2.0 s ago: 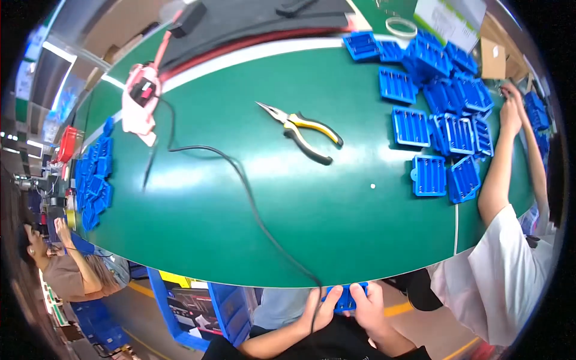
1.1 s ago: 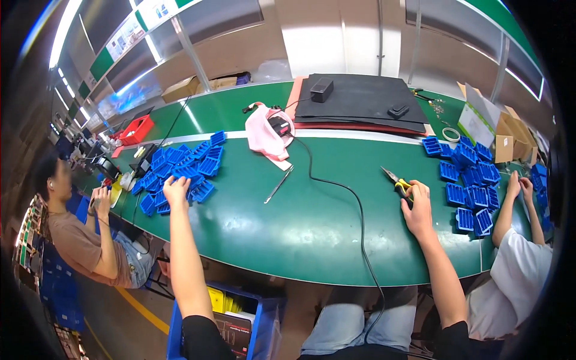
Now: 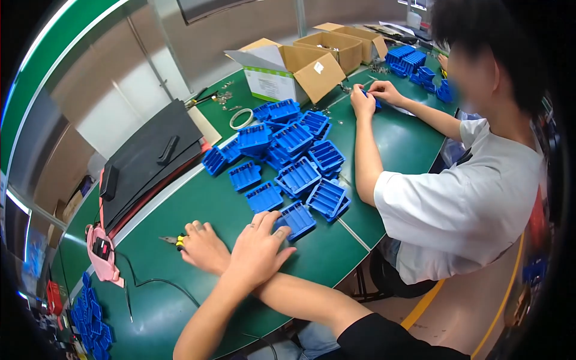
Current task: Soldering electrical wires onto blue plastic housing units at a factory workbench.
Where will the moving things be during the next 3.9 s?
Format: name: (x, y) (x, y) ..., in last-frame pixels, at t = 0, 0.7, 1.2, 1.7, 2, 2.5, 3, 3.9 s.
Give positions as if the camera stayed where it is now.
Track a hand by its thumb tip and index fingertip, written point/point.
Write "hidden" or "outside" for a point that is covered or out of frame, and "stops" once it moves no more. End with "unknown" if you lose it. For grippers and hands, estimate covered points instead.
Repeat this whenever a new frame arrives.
blue plastic battery housing: (294, 220) (191, 255) (136, 289) (136, 290) (136, 290) (138, 290) stops
yellow and black needle-nose pliers: (184, 242) (183, 258) (182, 273) (182, 292) stops
left hand: (289, 252)/(286, 233) (205, 257)/(188, 250) (149, 281)/(133, 272) (149, 283)/(137, 277) (148, 283)/(136, 278) (150, 283)/(140, 277) (150, 283)/(139, 276) (150, 282)/(141, 271)
right hand: (185, 252)/(192, 243) (192, 249)/(194, 241) (190, 283)/(195, 280) (195, 301)/(193, 297) (196, 302)/(195, 301) (196, 303)/(196, 299) (196, 301)/(200, 303) (198, 298)/(195, 297)

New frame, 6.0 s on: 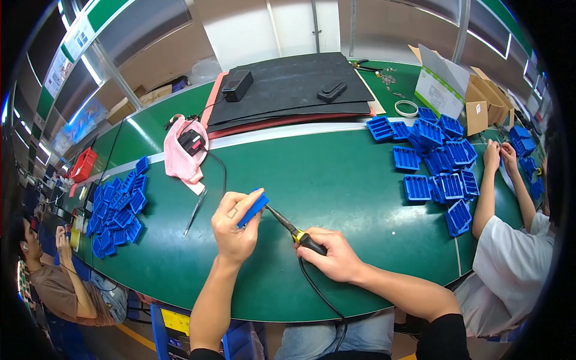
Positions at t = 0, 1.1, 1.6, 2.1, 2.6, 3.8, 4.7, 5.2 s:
blue plastic battery housing: hidden (217, 205) (235, 200) (223, 204) (253, 205) (262, 205) (251, 199) (253, 201)
yellow and black needle-nose pliers: (301, 238) (278, 242) (283, 241) (278, 243) (296, 248) (300, 245) (292, 250) (268, 250)
right hand: (302, 251)/(300, 251) (278, 256)/(278, 250) (283, 254)/(290, 252) (285, 254)/(291, 250) (295, 261)/(287, 254) (299, 258)/(296, 260) (293, 264)/(287, 262) (268, 265)/(264, 256)

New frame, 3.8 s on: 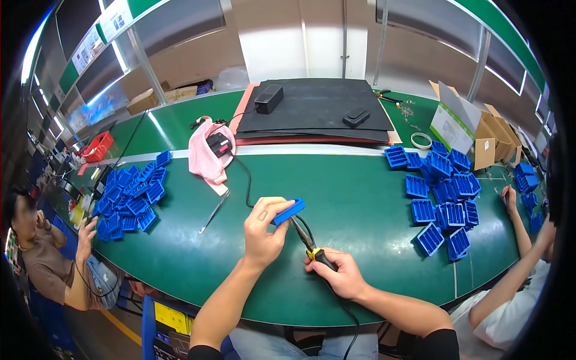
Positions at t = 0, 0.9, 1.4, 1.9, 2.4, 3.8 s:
yellow and black needle-nose pliers: (315, 254) (308, 257) (279, 255) (304, 252) (314, 254) (314, 258)
left hand: (289, 219)/(292, 204) (284, 211)/(281, 196) (263, 213)/(260, 200) (271, 210)/(273, 195) (284, 215)/(288, 200) (297, 217)/(295, 200)
right hand: (313, 265)/(310, 268) (307, 270)/(301, 268) (282, 270)/(278, 261) (304, 265)/(303, 260) (312, 264)/(305, 263) (313, 271)/(307, 270)

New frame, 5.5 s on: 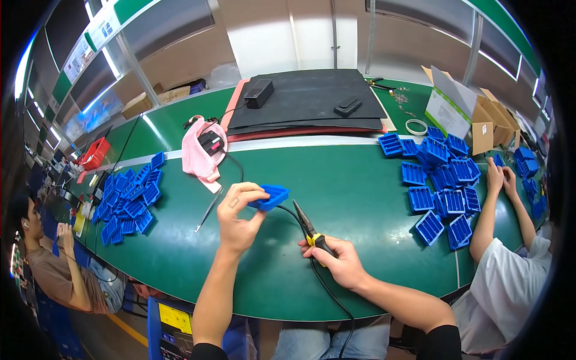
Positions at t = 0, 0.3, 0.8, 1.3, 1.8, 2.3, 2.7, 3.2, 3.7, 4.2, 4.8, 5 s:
blue plastic battery housing: (268, 197) (265, 200) (294, 223) (395, 332) (364, 329) (362, 331) (364, 330) (358, 330) (366, 335) (364, 334) (363, 338) (363, 339)
yellow and black needle-nose pliers: (317, 239) (316, 240) (360, 203) (353, 205) stops
left hand: (263, 209)/(265, 193) (267, 208)/(270, 191) (286, 238)/(295, 225) outside (357, 336)/(351, 323) (354, 337)/(337, 315) (361, 333)/(356, 317) (355, 332)/(351, 319) (356, 339)/(361, 326) (354, 335)/(359, 327) (355, 341)/(355, 327) (352, 346)/(350, 330)
right hand: (313, 251)/(308, 255) (312, 252)/(307, 255) (358, 222)/(365, 220) (401, 333)/(397, 325) (370, 332)/(372, 321) (361, 339)/(363, 320) (364, 337)/(363, 320) (361, 335)/(358, 323) (369, 333)/(361, 330) (366, 332)/(358, 331) (363, 338)/(361, 334) (362, 340)/(361, 332)

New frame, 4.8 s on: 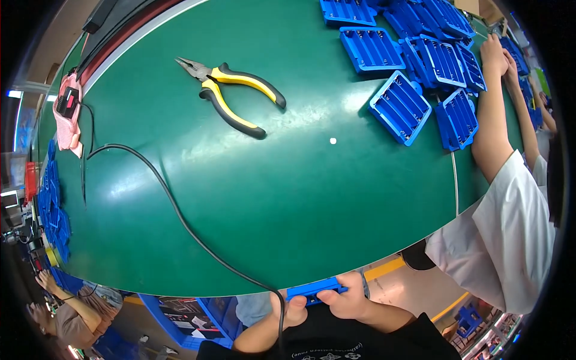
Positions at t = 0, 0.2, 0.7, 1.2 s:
blue plastic battery housing: (316, 291) (316, 291) (316, 294) (321, 306)
left hand: (303, 300)/(303, 272) (302, 304)/(299, 273) (303, 302)/(297, 271) (307, 315)/(307, 287)

